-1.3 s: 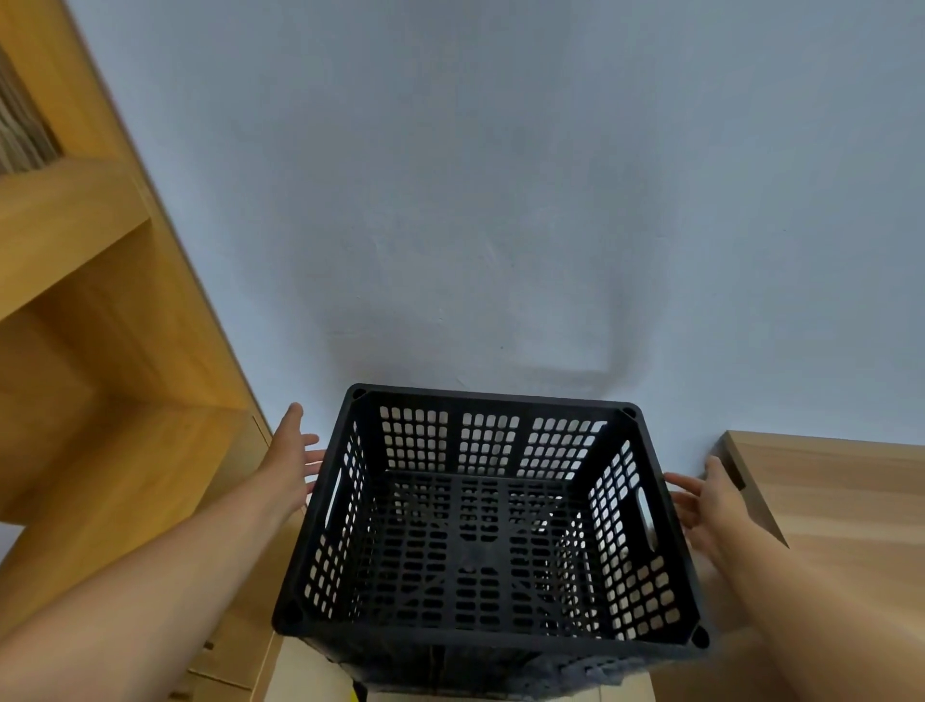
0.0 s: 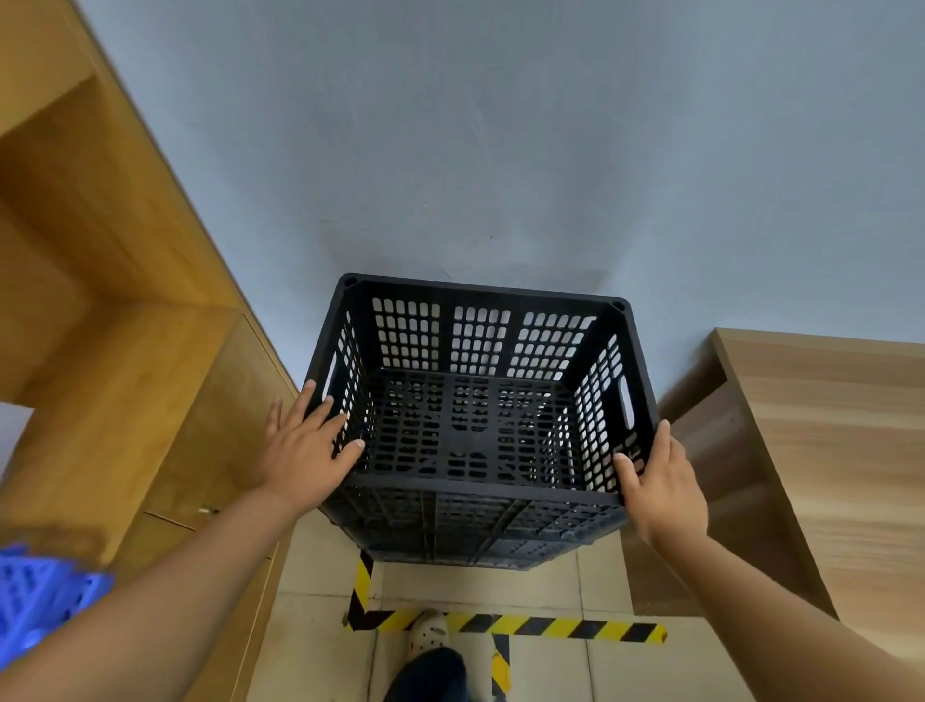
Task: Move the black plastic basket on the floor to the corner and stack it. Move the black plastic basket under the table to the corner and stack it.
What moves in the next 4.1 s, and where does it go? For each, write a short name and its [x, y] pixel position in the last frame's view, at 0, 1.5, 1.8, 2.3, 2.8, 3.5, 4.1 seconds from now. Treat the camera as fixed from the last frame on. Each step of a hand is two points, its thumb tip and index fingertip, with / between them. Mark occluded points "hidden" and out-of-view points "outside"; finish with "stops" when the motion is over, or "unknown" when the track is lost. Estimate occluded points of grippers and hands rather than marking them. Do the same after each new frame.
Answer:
black plastic basket: [474, 405] [483, 404] [482, 404] [469, 375] [468, 353] [480, 352] [490, 362]
left hand: [364, 438]/[345, 411] [374, 440]/[355, 404] [372, 443]/[365, 396] [386, 319]/[378, 271] [400, 301]/[393, 254] [540, 328]/[554, 275] [730, 473]/[769, 427]
right hand: [619, 452]/[665, 420] [587, 454]/[603, 411] [588, 457]/[603, 411] [591, 352]/[630, 312] [581, 334]/[619, 295] [568, 326]/[595, 277] [740, 514]/[819, 476]

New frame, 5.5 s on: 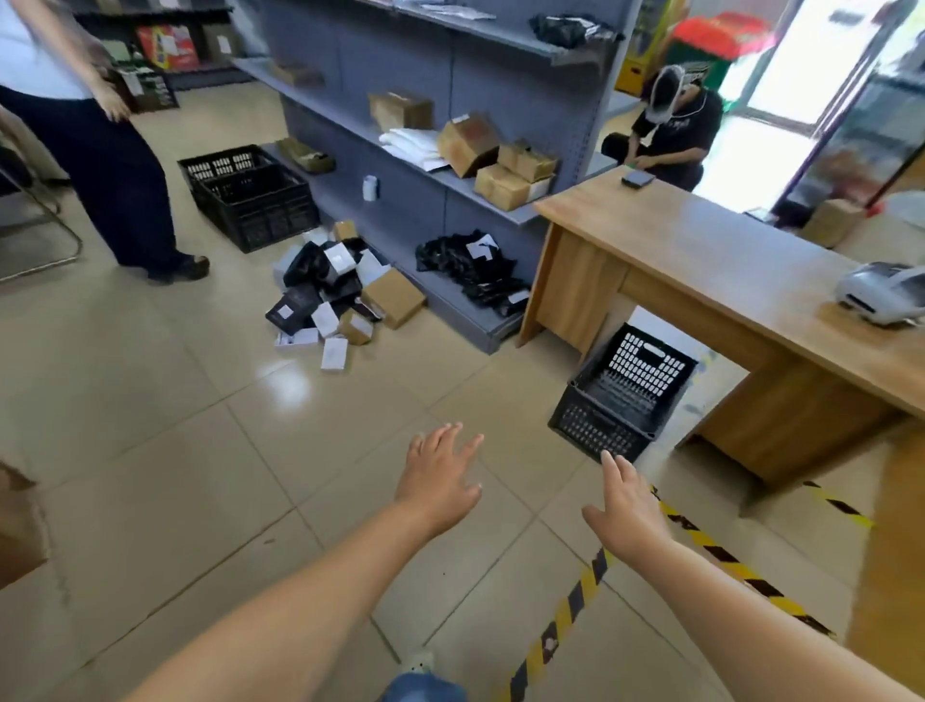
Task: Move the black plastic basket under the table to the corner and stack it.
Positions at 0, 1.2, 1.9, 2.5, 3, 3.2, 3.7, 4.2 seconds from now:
black plastic basket: [624, 394] [624, 394] [624, 394] [599, 407] [558, 425] [543, 427] [534, 430] [533, 434]
left hand: [479, 478]/[477, 426] [614, 353]/[608, 339] [610, 409]/[616, 396] [574, 421]/[578, 408] [500, 403]/[512, 395] [483, 399]/[492, 387] [490, 374]/[499, 377] [467, 366]/[475, 381]
right hand: [586, 502]/[608, 444] [666, 384]/[674, 369] [630, 418]/[641, 406] [621, 424]/[631, 415] [582, 415]/[594, 406] [575, 415]/[587, 405] [594, 415]/[606, 404] [612, 383]/[604, 396]

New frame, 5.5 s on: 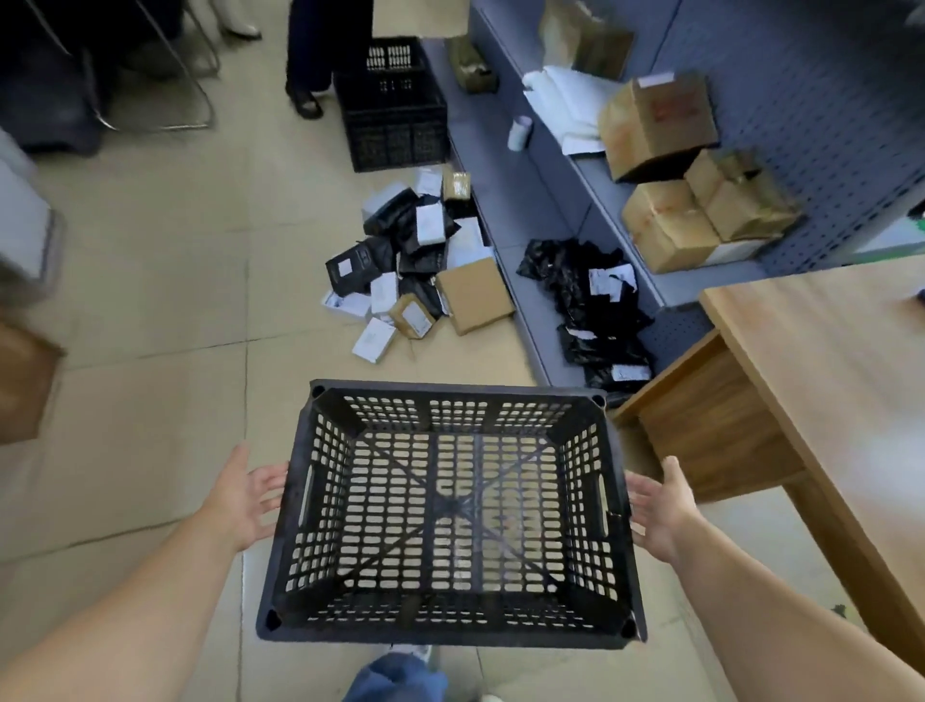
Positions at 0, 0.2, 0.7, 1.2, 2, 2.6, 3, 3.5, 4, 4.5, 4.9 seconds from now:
black plastic basket: [455, 510] [435, 541] outside outside hidden hidden hidden hidden hidden hidden hidden
left hand: [244, 444]/[297, 469] [165, 511]/[250, 522] outside unknown
right hand: [663, 457]/[617, 480] [649, 446]/[605, 477] [537, 514]/[507, 560] outside unknown

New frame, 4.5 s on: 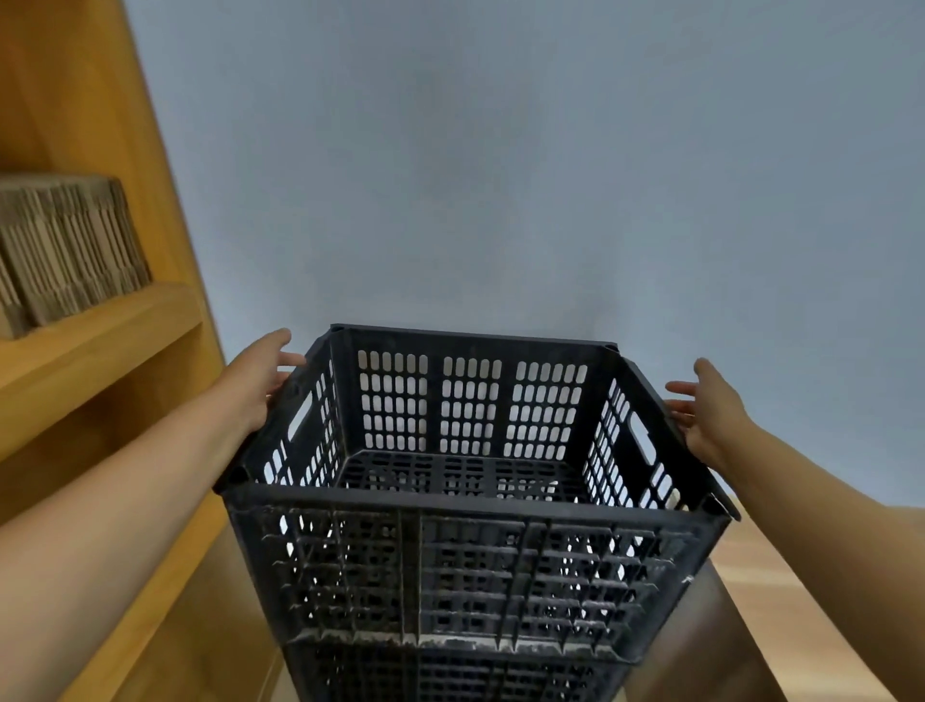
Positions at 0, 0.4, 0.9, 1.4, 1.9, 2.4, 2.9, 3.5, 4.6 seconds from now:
black plastic basket: [470, 481] [465, 487] [457, 489] [446, 491] [444, 491] [434, 497] [438, 491] [464, 450] [483, 456]
left hand: [296, 332]/[316, 364] [359, 446]/[356, 446] [372, 455]/[373, 460] [435, 525]/[428, 438] [452, 523]/[434, 462] [326, 469]/[335, 425] [306, 427]/[332, 366] [371, 351]/[367, 305] [481, 380]/[483, 324]
right hand: [689, 365]/[657, 388] [629, 439]/[657, 420] [625, 435]/[650, 423] [524, 457]/[553, 410] [456, 476]/[480, 448] [586, 465]/[612, 421] [582, 462]/[618, 402] [575, 373]/[589, 327] [573, 367]/[580, 319]

